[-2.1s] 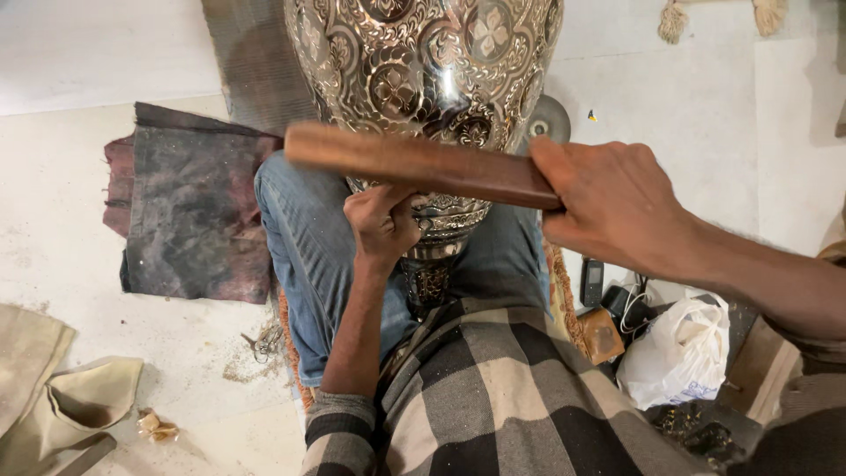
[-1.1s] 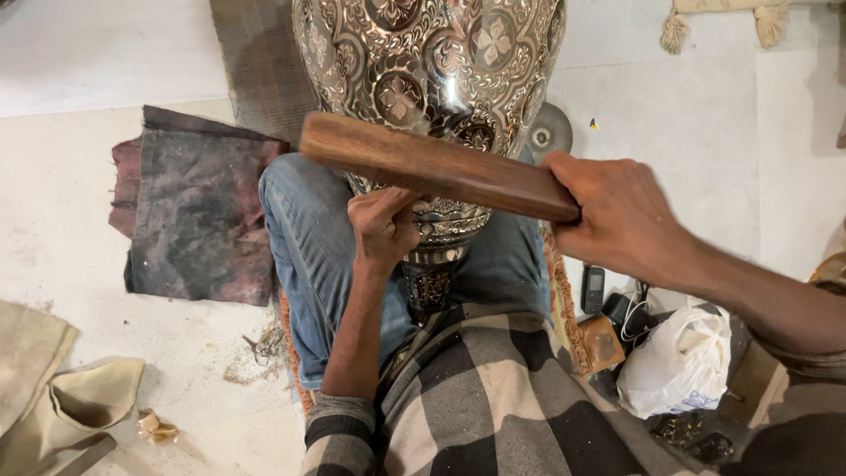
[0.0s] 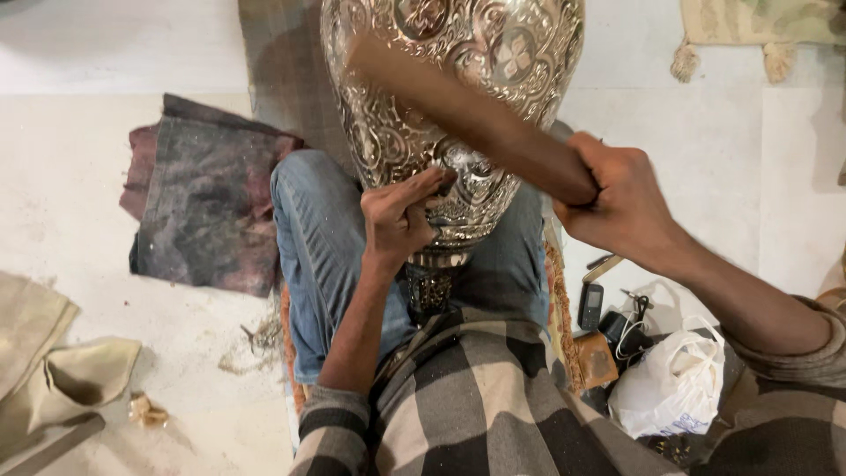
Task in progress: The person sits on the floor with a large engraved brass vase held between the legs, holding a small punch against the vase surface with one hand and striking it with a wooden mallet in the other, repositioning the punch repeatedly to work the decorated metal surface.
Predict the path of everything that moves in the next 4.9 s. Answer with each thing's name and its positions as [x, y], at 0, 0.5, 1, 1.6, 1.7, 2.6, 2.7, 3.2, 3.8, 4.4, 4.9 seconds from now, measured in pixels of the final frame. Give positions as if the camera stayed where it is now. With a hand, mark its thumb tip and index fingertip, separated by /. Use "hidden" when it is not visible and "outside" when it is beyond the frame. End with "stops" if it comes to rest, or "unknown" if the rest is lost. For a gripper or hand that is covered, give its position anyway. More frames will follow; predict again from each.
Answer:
wooden mallet stick: [482, 126] [462, 111] [435, 130] [534, 224] [532, 237] [526, 235] [494, 218] [520, 206] [523, 213] [479, 202] [529, 211]
small dark metal punch: [446, 181] [447, 180] [440, 179] [487, 180] [482, 177] [469, 208] [462, 208] [459, 197] [467, 203] [460, 209] [468, 213]
large engraved brass vase: [449, 93] [449, 93] [449, 93] [443, 99] [437, 101] [446, 118] stops
left hand: [415, 186]/[438, 164] [422, 184]/[442, 161] [408, 195]/[429, 163] [451, 193]/[483, 161] [439, 195]/[476, 167] [430, 192]/[485, 197] [417, 193]/[470, 194] [404, 201]/[461, 181] [413, 203]/[473, 185] [405, 209]/[464, 195] [410, 214]/[473, 194]
right hand: [559, 203]/[568, 173] [553, 190]/[558, 156] [539, 205]/[545, 169] [475, 275]/[486, 266] [476, 290]/[489, 279] [490, 276]/[501, 266] [475, 285]/[488, 274] [489, 276]/[507, 271] [509, 273]/[517, 256] [500, 283]/[512, 270] [504, 279]/[516, 264]

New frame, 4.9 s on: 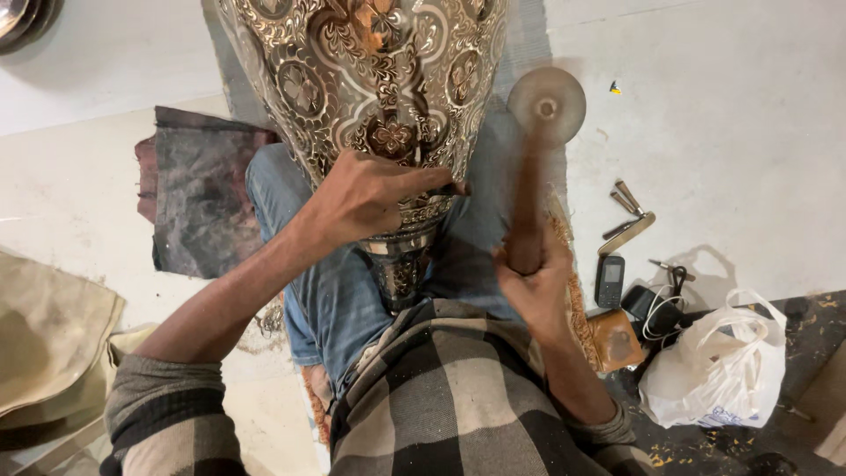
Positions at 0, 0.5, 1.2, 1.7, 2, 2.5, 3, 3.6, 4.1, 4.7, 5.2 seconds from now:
wooden mallet stick: [531, 178] [544, 187] [546, 194] outside outside [568, 251] [553, 175] [546, 119] [486, 142] [482, 157] [531, 166]
small dark metal punch: [449, 189] [452, 190] [254, 225] [356, 96] [326, 128] [329, 125] [417, 145] [428, 162] [428, 163] [438, 166] [439, 172]
large engraved brass vase: [374, 86] [374, 86] [374, 86] [386, 106] [389, 112] [389, 88] [382, 81] stops
left hand: [391, 196]/[450, 169] [402, 176]/[460, 170] [276, 224]/[239, 215] [382, 129]/[353, 85] [357, 152]/[328, 118] [358, 153]/[334, 117] [396, 157]/[416, 129] [401, 164]/[430, 151] [398, 165]/[431, 154] [402, 175]/[440, 155] [402, 178]/[444, 157]
right hand: [506, 255]/[519, 238] [508, 247]/[525, 237] [505, 262]/[516, 255] outside outside outside [515, 256]/[528, 248] [507, 220]/[527, 205] [524, 220]/[533, 201] [530, 223]/[537, 199] [525, 225]/[538, 215]

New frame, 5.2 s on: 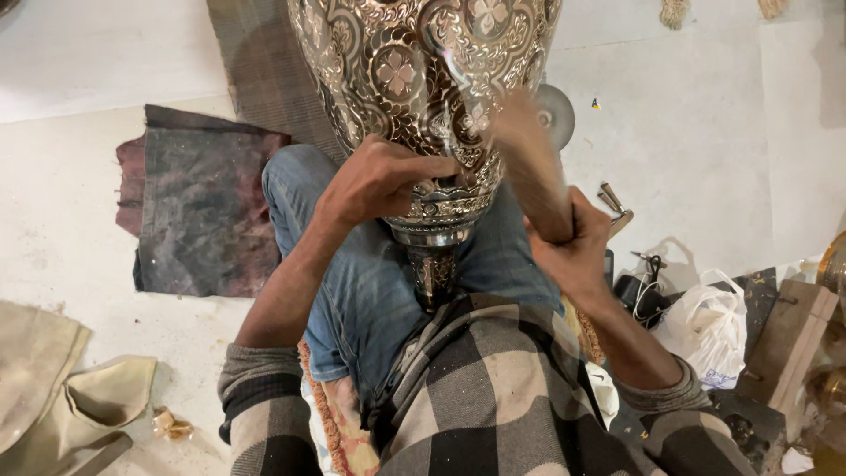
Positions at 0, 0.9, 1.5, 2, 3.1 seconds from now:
wooden mallet stick: [535, 169] [527, 197] [532, 180] [489, 177] [532, 120]
small dark metal punch: [448, 177] [452, 188] [451, 180] hidden [434, 161]
left hand: [408, 184]/[457, 161] [409, 195]/[455, 178] [415, 185]/[457, 166] [406, 185]/[452, 164] [406, 165]/[435, 147]
right hand: [532, 224]/[543, 213] [540, 240]/[550, 236] [533, 237]/[547, 230] [537, 232]/[547, 214] [517, 214]/[534, 200]

